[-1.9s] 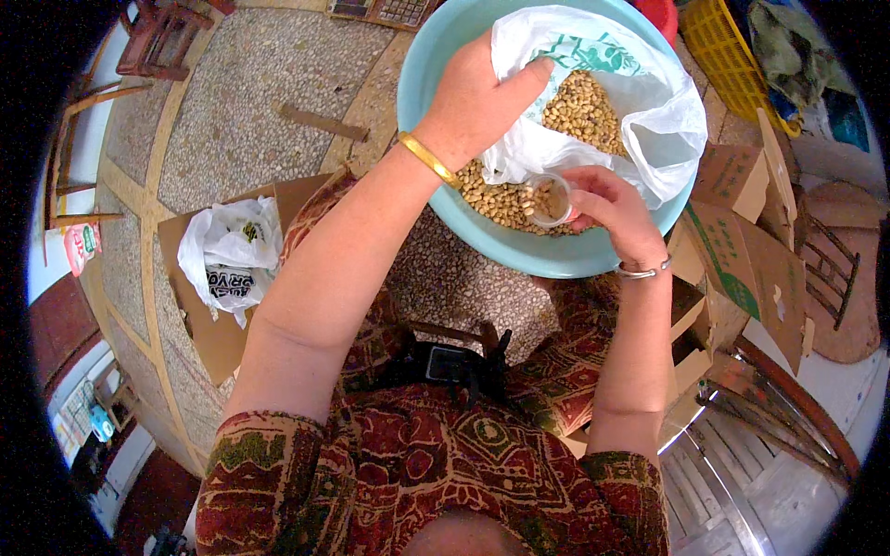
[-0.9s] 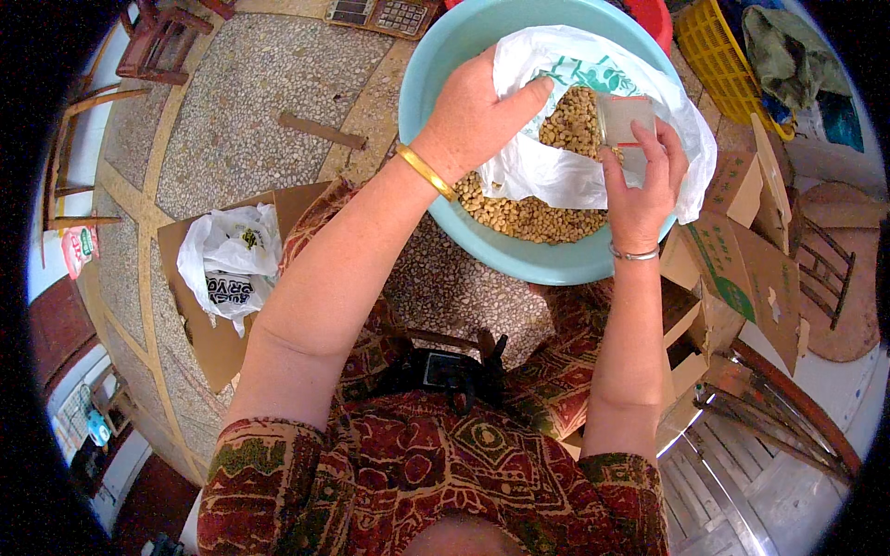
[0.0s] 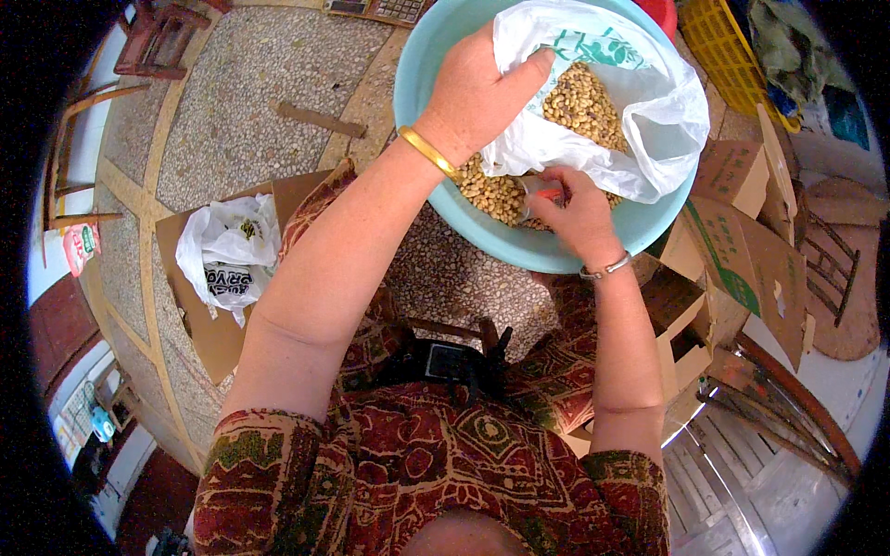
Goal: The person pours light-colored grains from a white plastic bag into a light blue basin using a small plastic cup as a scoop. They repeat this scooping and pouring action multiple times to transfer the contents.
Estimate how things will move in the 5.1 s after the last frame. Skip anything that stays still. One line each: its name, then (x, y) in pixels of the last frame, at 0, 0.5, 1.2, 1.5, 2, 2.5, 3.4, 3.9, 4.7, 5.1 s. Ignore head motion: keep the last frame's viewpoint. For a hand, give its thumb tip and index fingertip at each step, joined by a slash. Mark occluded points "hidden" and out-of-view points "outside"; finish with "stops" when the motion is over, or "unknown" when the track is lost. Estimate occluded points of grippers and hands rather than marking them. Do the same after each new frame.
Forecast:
small clear plastic cup: (538, 196) (601, 146) (628, 103) (593, 140) (537, 194) (560, 185) (638, 112) (545, 202) (556, 188) (628, 131)
right hand: (534, 198)/(548, 175) (632, 151)/(624, 137) (611, 134)/(637, 106) (600, 167)/(621, 137) (532, 202)/(546, 179) (587, 178)/(579, 166) (620, 140)/(649, 112) (555, 208)/(565, 183) (584, 178)/(574, 169) (629, 143)/(651, 127)

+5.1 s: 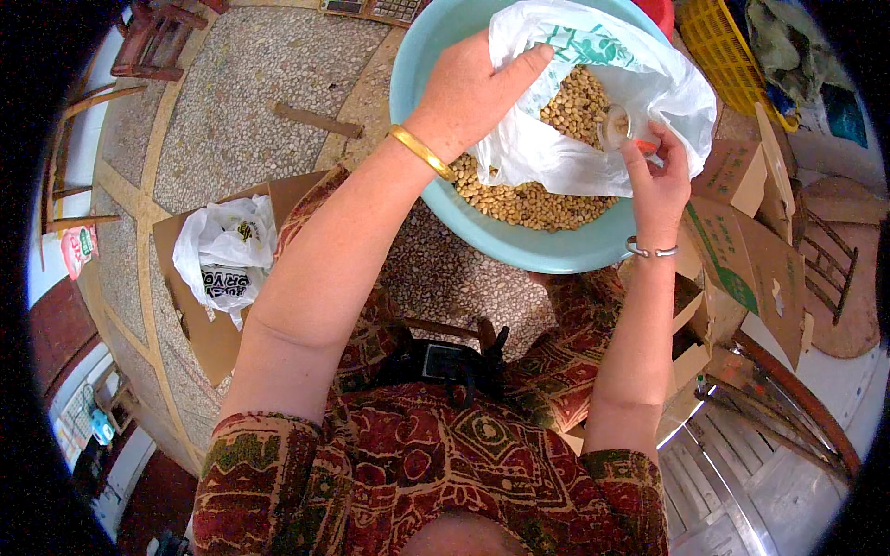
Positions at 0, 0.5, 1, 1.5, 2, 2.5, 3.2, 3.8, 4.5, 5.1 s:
white plastic bag with green print: (597, 100) (594, 97) (588, 94) (594, 90) (597, 94) (597, 96) (606, 104) (573, 82) (570, 81) (598, 101)
small clear plastic cup: (624, 131) (634, 115) (524, 216) (504, 198) (478, 146) (507, 181) (558, 197) (563, 141) (534, 163) (546, 186)
left hand: (547, 60)/(538, 47) (545, 57)/(541, 47) (525, 27)/(539, 31) (553, 50)/(559, 35) (556, 76)/(562, 41) (539, 62)/(550, 34) (529, 33)/(544, 15) outside (484, 0)/outside outside
right hand: (626, 142)/(648, 127) (617, 143)/(646, 114) (544, 234)/(542, 189) (512, 215)/(519, 179) (493, 155)/(491, 124) (531, 201)/(505, 174) (554, 223)/(565, 181) (558, 154)/(580, 121) (540, 181)/(546, 156) (556, 213)/(558, 172)

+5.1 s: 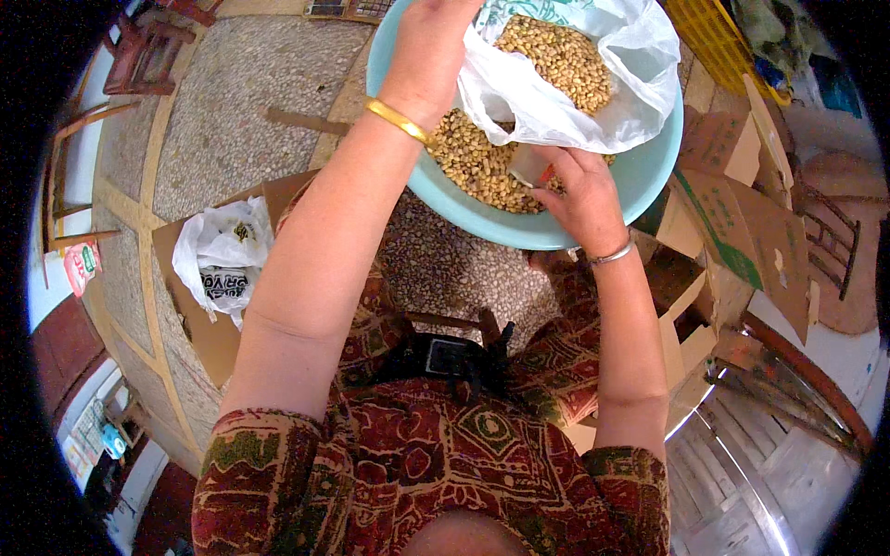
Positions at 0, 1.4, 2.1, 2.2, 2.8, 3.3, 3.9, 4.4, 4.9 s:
white plastic bag with green print: (567, 67) (554, 55) stops
small clear plastic cup: (531, 164) (624, 124) (585, 74) (601, 70) (571, 146) (543, 170) (594, 90) (592, 73) (548, 165)
left hand: outside (511, 27)/(504, 6) (514, 39)/(515, 18) (514, 38)/(515, 20) (499, 17)/(498, 5) (499, 10)/outside (523, 54)/(524, 42) (518, 53)/(521, 34) (502, 19)/(507, 11)
right hand: (544, 192)/(542, 149) (659, 123)/(633, 107) (582, 109)/(602, 68) (593, 103)/(623, 66) (575, 159)/(588, 127) (552, 174)/(558, 145) (596, 107)/(620, 86) (583, 108)/(612, 67) (560, 175)/(563, 142)

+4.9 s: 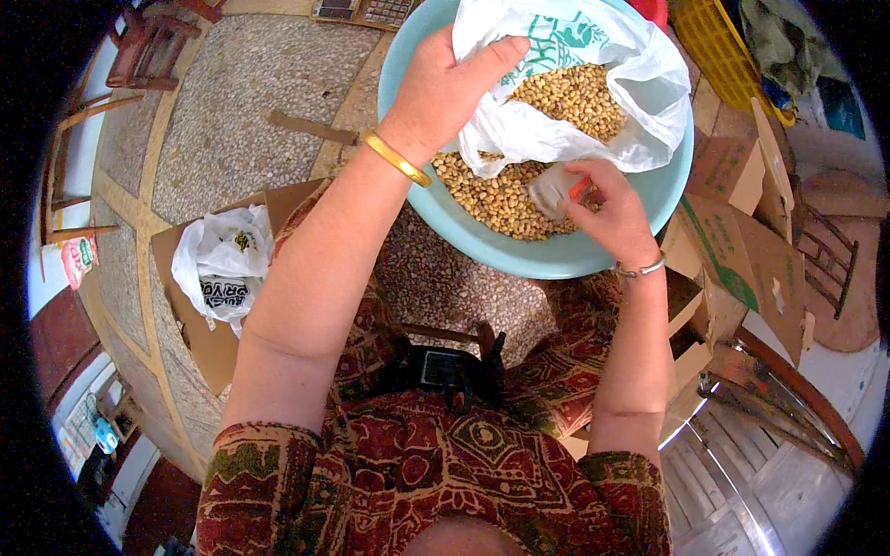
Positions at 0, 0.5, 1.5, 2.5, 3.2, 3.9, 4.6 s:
small clear plastic cup: (556, 192) (552, 193) (593, 112) (566, 183) (607, 142) (612, 110) (553, 173)
left hand: (524, 49)/(528, 37) (531, 48)/(535, 45) (536, 101)/(540, 72) (547, 70)/(552, 58) (545, 88)/(548, 75) (538, 110)/(547, 78) (525, 47)/(529, 41)
right hand: (568, 203)/(573, 169) (563, 199)/(568, 174) (582, 143)/(605, 106) (565, 198)/(575, 170) (634, 153)/(629, 136) (597, 142)/(625, 108) (558, 196)/(565, 164)

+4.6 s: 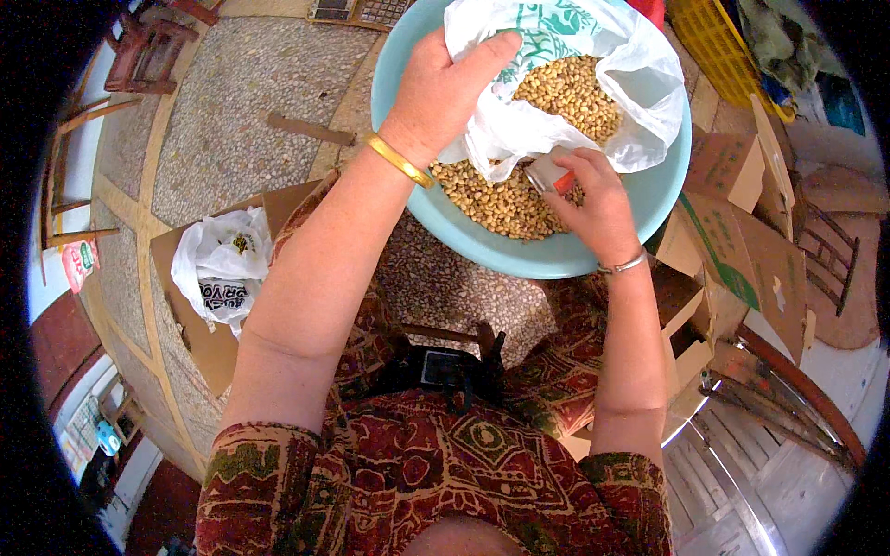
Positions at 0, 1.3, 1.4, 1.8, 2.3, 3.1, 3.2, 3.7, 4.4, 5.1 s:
small clear plastic cup: (549, 172) (548, 196) (561, 191) (599, 125) (607, 105) (536, 179) (534, 185) (571, 178) (597, 107) (546, 191)
left hand: (516, 45)/(521, 39) (516, 50)/(522, 40) (518, 52)/(523, 39) (530, 88)/(534, 73) (527, 98)/(534, 73) (525, 55)/(530, 47) (523, 57)/(529, 45) (524, 62)/(529, 51) (528, 106)/(534, 77) (516, 55)/(522, 47)
right hand: (554, 195)/(562, 163) (569, 190)/(564, 173) (587, 182)/(577, 167) (601, 142)/(622, 117) (592, 142)/(621, 106) (543, 200)/(545, 166) (539, 206)/(542, 173) (599, 171)/(591, 153) (581, 141)/(604, 105) (560, 210)/(563, 174)

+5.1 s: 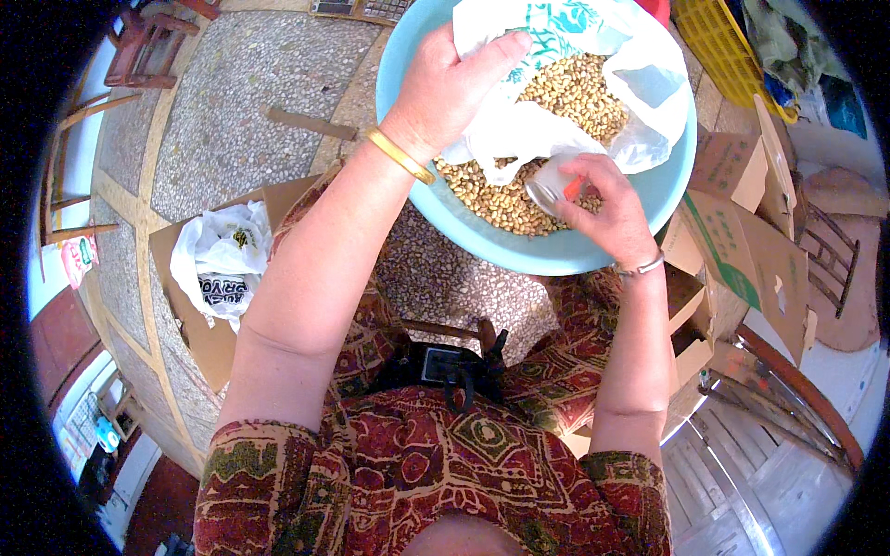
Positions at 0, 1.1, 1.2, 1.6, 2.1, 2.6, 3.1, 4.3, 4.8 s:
small clear plastic cup: (552, 186) (602, 120) (604, 115) (606, 103) (555, 196) (553, 184) (564, 188) (610, 121) (555, 180)
left hand: (527, 49)/(532, 41) (544, 87)/(550, 69) (544, 88)/(552, 72) (542, 90)/(552, 72) (528, 50)/(539, 33) (545, 55)/(550, 45) (537, 57)/(543, 45) (536, 67)/(536, 51) (529, 46)/(537, 30)
right hand: (566, 206)/(569, 170) (616, 136)/(631, 114) (598, 136)/(624, 107) (590, 137)/(615, 101) (570, 213)/(572, 177) (555, 205)/(560, 165) (582, 188)/(577, 163) (604, 154)/(645, 117) (553, 200)/(565, 165)

